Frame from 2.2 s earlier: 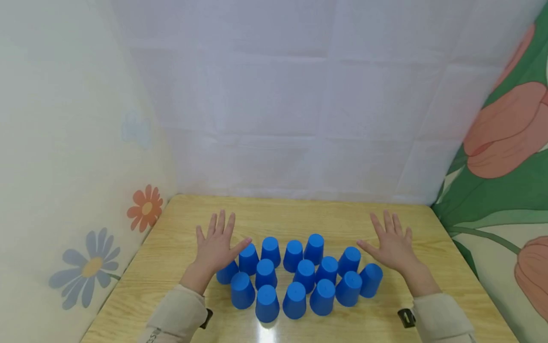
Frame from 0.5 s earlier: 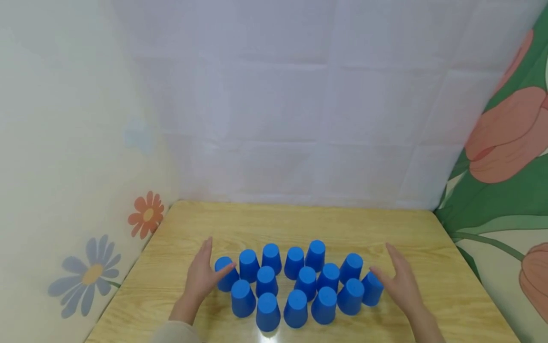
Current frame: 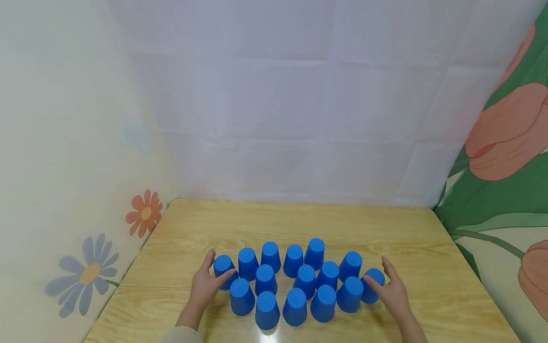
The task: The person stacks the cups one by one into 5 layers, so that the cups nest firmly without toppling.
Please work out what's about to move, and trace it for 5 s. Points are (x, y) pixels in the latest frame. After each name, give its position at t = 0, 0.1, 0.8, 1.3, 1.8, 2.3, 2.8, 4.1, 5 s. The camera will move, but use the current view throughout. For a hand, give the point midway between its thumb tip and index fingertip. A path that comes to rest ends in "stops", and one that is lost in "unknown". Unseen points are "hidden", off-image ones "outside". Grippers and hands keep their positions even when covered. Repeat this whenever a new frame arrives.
blue plastic cup: (372, 287) (372, 287) (372, 285) (372, 285) (379, 276) (379, 256) (367, 238) (326, 213) (313, 221)
right hand: (355, 262) (354, 264) (352, 272) (354, 272) (364, 263) (363, 246) (350, 229) (308, 204) (295, 212)

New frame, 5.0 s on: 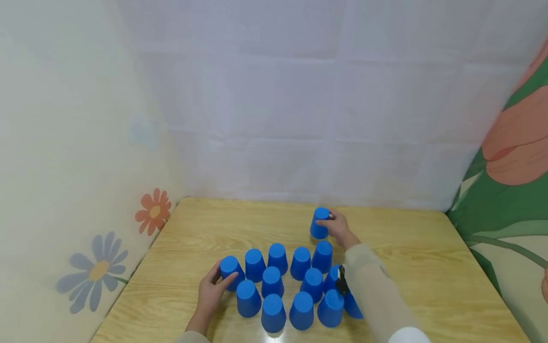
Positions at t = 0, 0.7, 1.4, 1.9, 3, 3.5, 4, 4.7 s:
blue plastic cup: (320, 223) (314, 228) stops
blue plastic cup: (232, 272) (232, 273) (232, 273) hidden (219, 266) (220, 249) (225, 239) (243, 223)
right hand: (302, 214) (297, 219) (297, 222) (297, 217) (309, 208) (326, 225) (345, 244) (354, 272)

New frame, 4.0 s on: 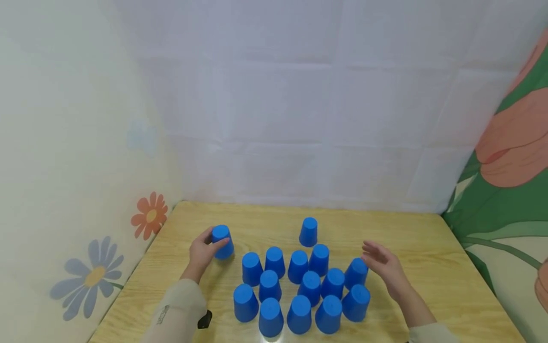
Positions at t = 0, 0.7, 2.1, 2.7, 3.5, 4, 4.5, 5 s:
blue plastic cup: (223, 242) (241, 226) (275, 218) (283, 221) (288, 224) (288, 227) stops
left hand: (206, 230) (225, 216) (259, 207) (269, 210) (274, 214) (273, 218) stops
right hand: (344, 246) (353, 274) (337, 286) stops

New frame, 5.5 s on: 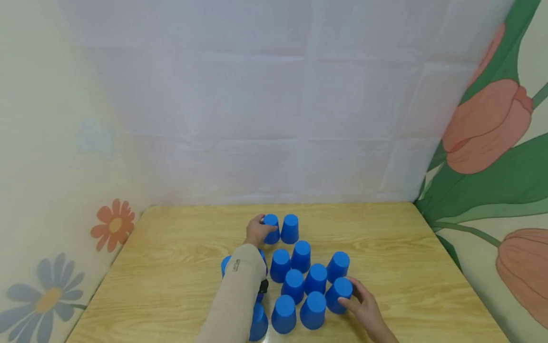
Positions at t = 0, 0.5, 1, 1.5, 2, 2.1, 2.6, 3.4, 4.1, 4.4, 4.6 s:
blue plastic cup: (339, 295) (339, 296) (339, 295) (342, 291) (345, 284) (345, 282) (345, 262) (337, 234) (328, 227) (322, 225) (321, 225)
left hand: (253, 220) (251, 208) (249, 191) (238, 191) (236, 208) (236, 213) (235, 240) (244, 280) (241, 293) (242, 300) (242, 304)
right hand: (321, 281) (321, 282) (320, 281) (324, 277) (327, 270) (328, 268) (330, 249) (322, 224) (310, 217) (306, 215) (304, 215)

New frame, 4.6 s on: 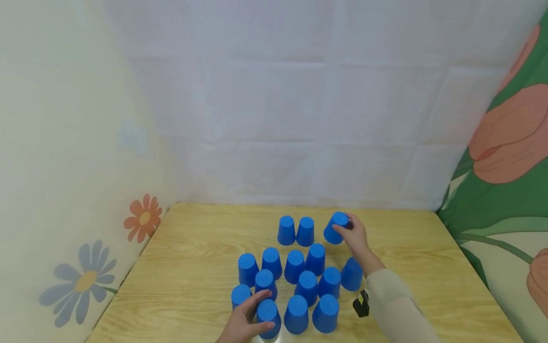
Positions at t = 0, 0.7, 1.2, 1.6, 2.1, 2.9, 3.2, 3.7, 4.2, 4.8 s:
blue plastic cup: (336, 229) (332, 228) (328, 233) (328, 234) (325, 232) stops
blue plastic cup: (268, 318) (269, 319) (269, 320) (269, 320) (269, 319) (269, 319) (269, 322) (269, 319) (267, 309) (264, 283)
left hand: (256, 299) (255, 306) (255, 308) (255, 308) (255, 308) (255, 309) (255, 310) (255, 303) (251, 290) (248, 267)
right hand: (319, 218) (314, 219) (311, 224) (311, 226) (310, 224) (309, 221) (310, 217) (310, 209) (314, 212) (311, 229)

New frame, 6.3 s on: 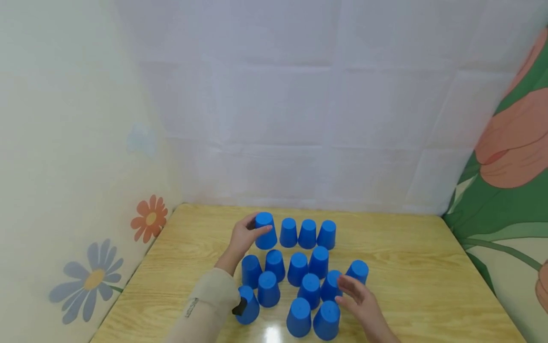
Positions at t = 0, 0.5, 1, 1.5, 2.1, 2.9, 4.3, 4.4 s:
right hand: (318, 278) (318, 287) (315, 295) (309, 301) (306, 305) stops

